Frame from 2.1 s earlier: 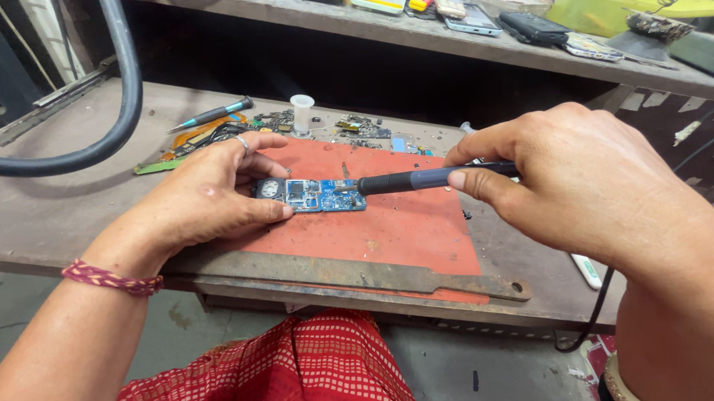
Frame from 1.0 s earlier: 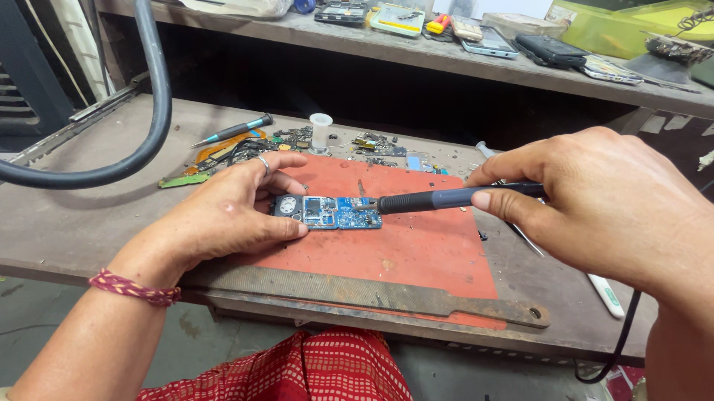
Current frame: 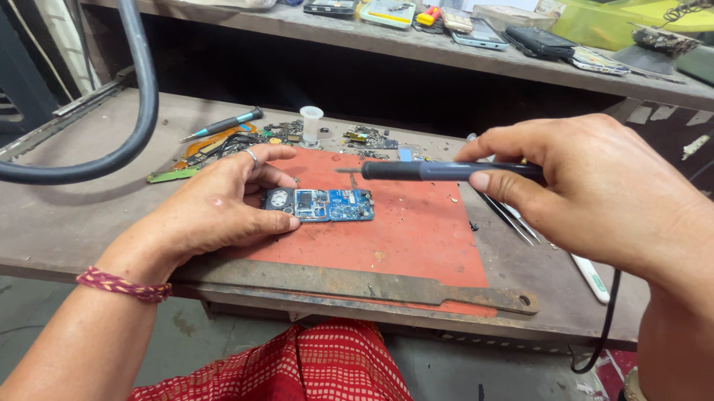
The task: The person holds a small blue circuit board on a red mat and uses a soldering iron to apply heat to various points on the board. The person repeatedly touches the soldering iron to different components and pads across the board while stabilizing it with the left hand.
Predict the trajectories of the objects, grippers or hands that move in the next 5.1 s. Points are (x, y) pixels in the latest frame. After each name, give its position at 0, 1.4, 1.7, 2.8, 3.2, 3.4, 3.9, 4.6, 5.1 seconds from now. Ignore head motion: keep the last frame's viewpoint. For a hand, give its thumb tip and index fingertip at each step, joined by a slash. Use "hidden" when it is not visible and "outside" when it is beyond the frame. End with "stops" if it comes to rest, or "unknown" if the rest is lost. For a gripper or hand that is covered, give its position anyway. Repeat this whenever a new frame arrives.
blue and black soldering iron: (444, 170) (415, 185) (407, 181) (411, 178) (421, 173) (419, 177) (419, 177) (429, 176) (426, 174)
right hand: (481, 185)/(471, 161) (439, 193)/(436, 166) (433, 185)/(429, 160) (444, 177)/(442, 164) (454, 169)/(452, 159) (458, 180)/(451, 165) (456, 181)/(450, 166) (456, 178)/(455, 162) (461, 175)/(457, 162)

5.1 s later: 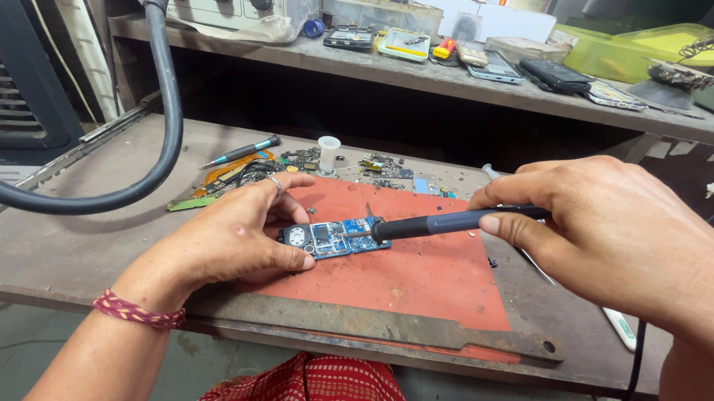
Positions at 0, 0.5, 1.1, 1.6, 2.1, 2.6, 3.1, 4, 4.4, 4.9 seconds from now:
blue and black soldering iron: (453, 222) (452, 225) (463, 226) (462, 223) (459, 226) (461, 231) stops
right hand: (491, 225)/(485, 210) (485, 234)/(479, 211) (492, 225)/(492, 210) (502, 226)/(493, 213) (494, 227)/(489, 214) (503, 233)/(491, 215) (509, 245)/(496, 224) (498, 247)/(492, 220) (505, 243)/(496, 221) (506, 240)/(494, 221)

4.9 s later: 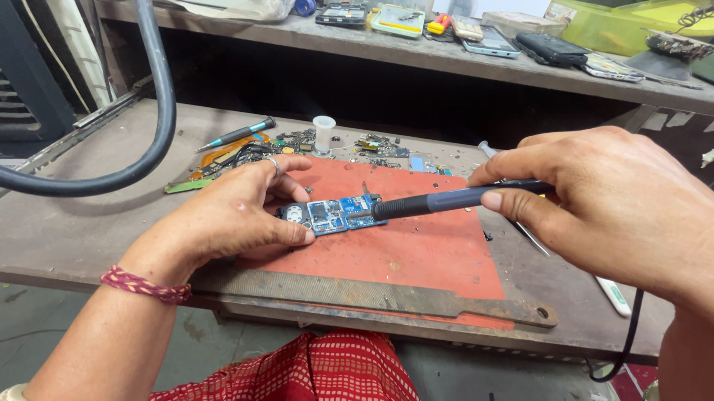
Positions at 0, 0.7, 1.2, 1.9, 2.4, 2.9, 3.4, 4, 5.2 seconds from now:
blue and black soldering iron: (454, 199) (459, 193) (463, 197) (459, 198) (460, 197) (462, 199) (462, 201) (462, 200) (468, 207)
right hand: (496, 203)/(486, 186) (493, 192)/(491, 181) (499, 192)/(492, 184) (491, 202)/(485, 178) (490, 202)/(482, 176) (495, 204)/(488, 183) (491, 203)/(488, 182) (493, 205)/(488, 185) (501, 205)/(500, 190)

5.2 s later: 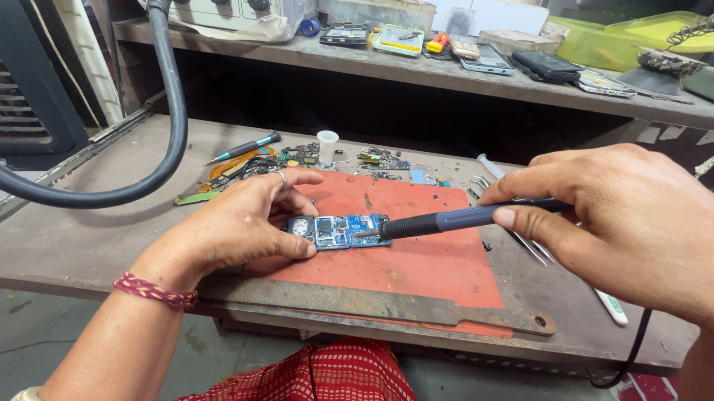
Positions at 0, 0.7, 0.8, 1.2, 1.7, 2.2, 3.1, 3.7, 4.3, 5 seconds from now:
blue and black soldering iron: (463, 218) (453, 211) (451, 210) (452, 209) (451, 212) (452, 215) (467, 205) (451, 206) (463, 180) (454, 135)
left hand: (311, 254)/(324, 181) (310, 252)/(319, 173) (309, 251)/(318, 173) (304, 253)/(319, 177) (305, 254)/(321, 176) (309, 254)/(320, 180) (310, 254)/(318, 174) (309, 253)/(318, 173) (340, 215)/(330, 157) (420, 139)/(412, 124)
right hand: (494, 217)/(493, 203) (483, 210)/(483, 197) (481, 209)/(477, 193) (474, 207)/(478, 192) (482, 210)/(481, 199) (485, 215)/(483, 204) (495, 207)/(501, 189) (486, 206)/(484, 190) (491, 178)/(490, 160) (485, 132)/(486, 121)

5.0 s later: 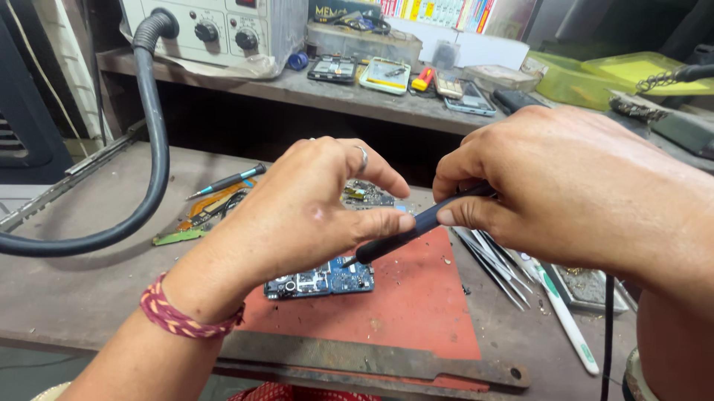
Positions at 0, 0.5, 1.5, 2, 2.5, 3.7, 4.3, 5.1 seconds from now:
blue and black soldering iron: (430, 217) (424, 214) (394, 167) (376, 175) (363, 174) (396, 178) (389, 182) (388, 189)
left hand: (396, 226)/(389, 204) (425, 238)/(418, 212) (392, 188)/(376, 186) (379, 193)/(365, 187) (363, 194)/(349, 185) (301, 246)/(298, 221) (286, 305)/(295, 261) (284, 305)/(291, 258)
right hand: (459, 221)/(461, 204) (452, 214)/(455, 195) (425, 188)/(423, 163) (381, 205)/(376, 184) (356, 219)/(351, 182) (380, 188)/(387, 180) (371, 194)/(386, 185) (370, 197)/(388, 183)

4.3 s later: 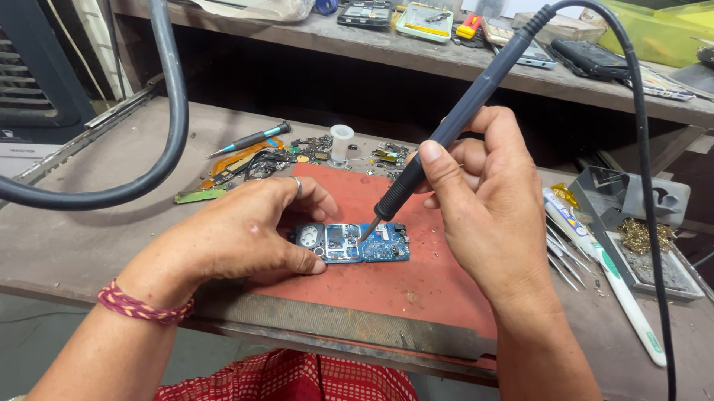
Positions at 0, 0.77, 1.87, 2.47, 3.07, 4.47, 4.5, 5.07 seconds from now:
blue and black soldering iron: (451, 127) (451, 134) (455, 145) (460, 128) (445, 113) (443, 119) (443, 101) (447, 121)
right hand: (427, 142)/(445, 132) (428, 145)/(450, 127) (431, 158)/(452, 136) (436, 141)/(454, 114) (418, 141)/(432, 116) (417, 145)/(431, 119) (417, 145)/(431, 119) (422, 149)/(434, 121)

